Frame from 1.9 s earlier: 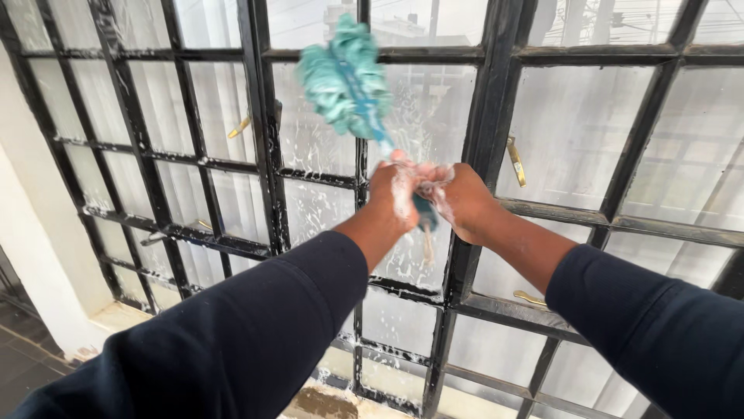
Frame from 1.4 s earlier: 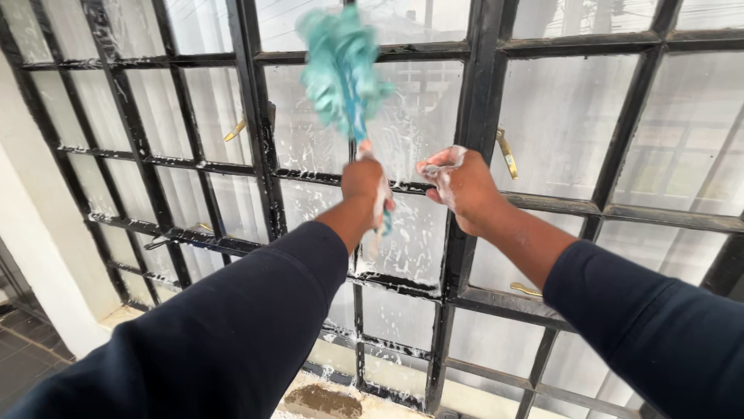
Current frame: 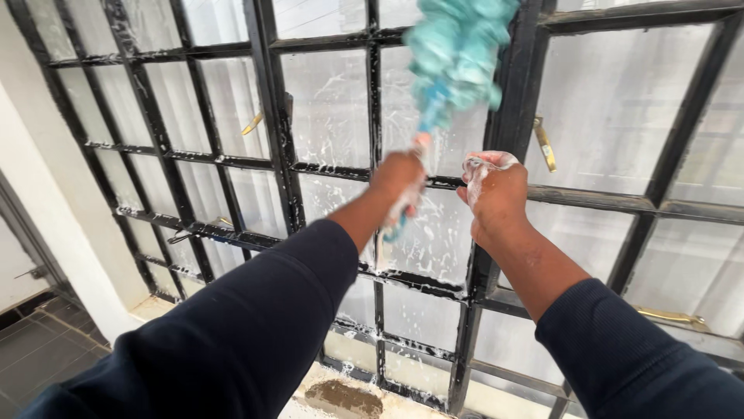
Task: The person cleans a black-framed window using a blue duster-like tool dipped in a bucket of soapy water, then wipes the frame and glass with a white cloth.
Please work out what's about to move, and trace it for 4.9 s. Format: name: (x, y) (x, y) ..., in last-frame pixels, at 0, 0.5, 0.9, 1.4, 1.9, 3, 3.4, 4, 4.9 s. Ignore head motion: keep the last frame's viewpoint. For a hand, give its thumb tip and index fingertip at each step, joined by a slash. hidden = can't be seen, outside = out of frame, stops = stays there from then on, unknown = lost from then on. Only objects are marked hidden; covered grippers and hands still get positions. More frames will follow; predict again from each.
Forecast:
teal long-handled mesh scrubber: (441, 87) (326, 88) (291, 92) (358, 88) (311, 83) (350, 143) (354, 264) outside outside
left hand: (420, 157)/(421, 176) (341, 140)/(357, 164) (306, 134)/(323, 152) (346, 133)/(353, 158) (312, 114)/(327, 140) (349, 185)/(365, 212) (379, 312)/(387, 320) outside outside
right hand: (469, 162)/(473, 159) (415, 161)/(413, 157) (388, 160)/(384, 157) (387, 171)/(383, 168) (409, 186)/(408, 182) (397, 214)/(396, 211) (384, 327)/(385, 329) outside outside

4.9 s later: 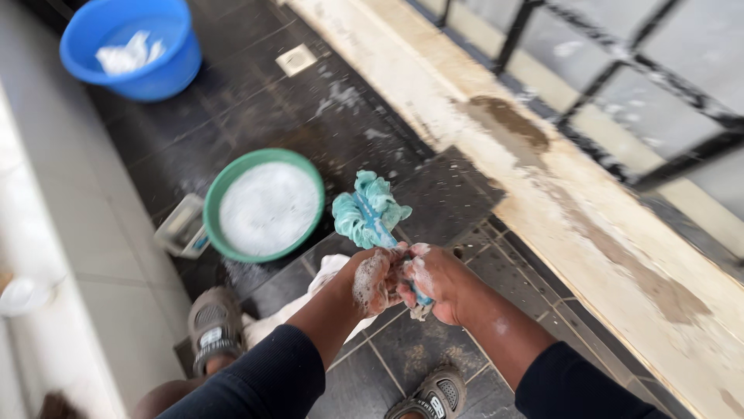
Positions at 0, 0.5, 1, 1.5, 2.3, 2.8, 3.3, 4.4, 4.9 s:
teal long-handled mesh scrubber: (378, 227) (280, 224) (278, 219) (281, 225) (180, 183) (147, 195) (179, 193) (224, 190) (285, 202)
white cloth: (325, 291) (325, 291) (325, 291) (325, 291) (201, 232) (91, 317) (125, 315) (100, 348) (100, 348)
left hand: (398, 244)/(409, 250) (297, 242)/(301, 248) (298, 263)/(307, 273) (300, 305)/(306, 305) (191, 252)/(192, 254) (82, 352)/(92, 347) (93, 333)/(102, 331) (268, 205)/(272, 205) (311, 220)/(312, 225)
right hand: (409, 251)/(400, 256) (295, 242)/(289, 249) (310, 250)/(306, 250) (321, 257)/(317, 252) (235, 236)/(231, 222) (208, 249)/(207, 229) (228, 242)/(225, 229) (263, 232)/(257, 230) (296, 205)/(292, 218)

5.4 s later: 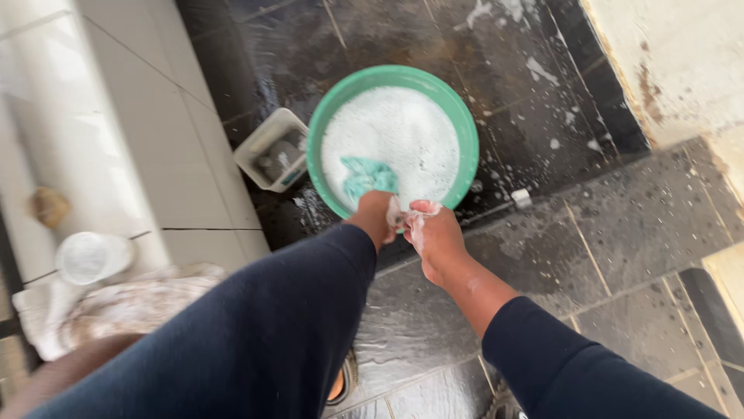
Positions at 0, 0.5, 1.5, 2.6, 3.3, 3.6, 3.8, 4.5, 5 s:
teal long-handled mesh scrubber: (372, 184) (409, 176) (495, 193) outside hidden hidden hidden hidden hidden
left hand: (387, 194)/(392, 200) (384, 206)/(397, 204) (468, 255)/(462, 271) outside outside unknown
right hand: (412, 216)/(404, 208) (445, 225)/(444, 217) (480, 248)/(476, 253) outside outside outside outside unknown

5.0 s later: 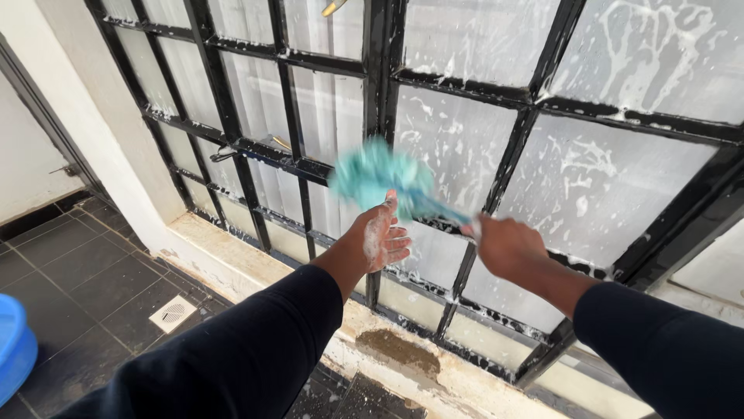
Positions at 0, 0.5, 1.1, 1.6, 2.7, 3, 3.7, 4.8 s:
teal long-handled mesh scrubber: (413, 198) (392, 160) (379, 69) (407, 17) outside outside outside outside
left hand: (394, 197)/(396, 219) (386, 180)/(390, 210) (390, 151)/(408, 185) (407, 41)/(420, 94) outside outside outside outside
right hand: (471, 232)/(481, 234) (463, 202)/(456, 198) (453, 131)/(460, 127) (485, 65)/(495, 62) outside outside outside outside

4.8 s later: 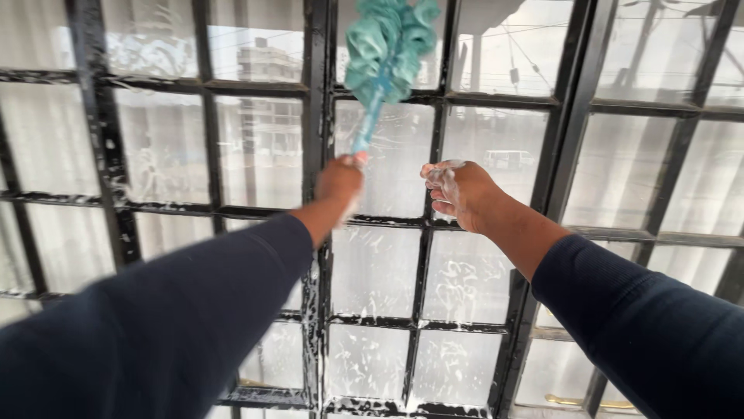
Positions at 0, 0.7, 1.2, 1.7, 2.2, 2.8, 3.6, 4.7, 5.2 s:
teal long-handled mesh scrubber: (381, 81) (382, 75) (397, 75) (319, 67) (338, 80) (363, 90) (384, 83) (454, 103) (465, 115)
left hand: (359, 155)/(358, 162) (363, 149)/(363, 175) (379, 148)/(381, 178) (322, 148)/(328, 169) (336, 155)/(341, 186) (349, 172)/(356, 193) (368, 164)/(373, 190) (451, 187)/(459, 221) (463, 208)/(475, 225)
right hand: (427, 174)/(422, 179) (416, 175)/(413, 176) (437, 190)/(430, 190) (430, 195)/(423, 198) (414, 189)/(407, 192) (406, 199)/(397, 197) (440, 204)/(426, 204) (495, 206)/(483, 206) (486, 218)/(471, 215)

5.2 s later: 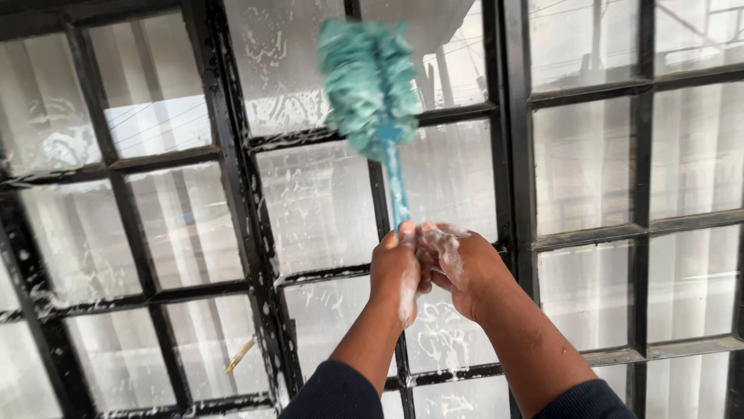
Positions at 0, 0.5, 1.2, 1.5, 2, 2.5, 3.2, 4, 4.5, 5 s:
teal long-handled mesh scrubber: (385, 128) (392, 117) (418, 118) (474, 114) (420, 126) (403, 148) (421, 151) (408, 107) (390, 134) (424, 172)
left hand: (408, 227)/(424, 242) (397, 203)/(412, 225) (433, 204)/(447, 221) (438, 196)/(442, 226) (340, 204)/(306, 126) (335, 227)/(303, 123) (314, 238)/(284, 132) (320, 238)/(305, 136) (304, 223)/(315, 150) (312, 212)/(314, 139)
right hand: (433, 232)/(419, 232) (409, 225)/(402, 237) (448, 222)/(428, 227) (440, 213)/(433, 223) (419, 214)/(412, 228) (402, 230)/(397, 245) (417, 234)/(419, 223) (402, 165)/(402, 174) (392, 187)/(392, 213) (426, 219)/(419, 250)

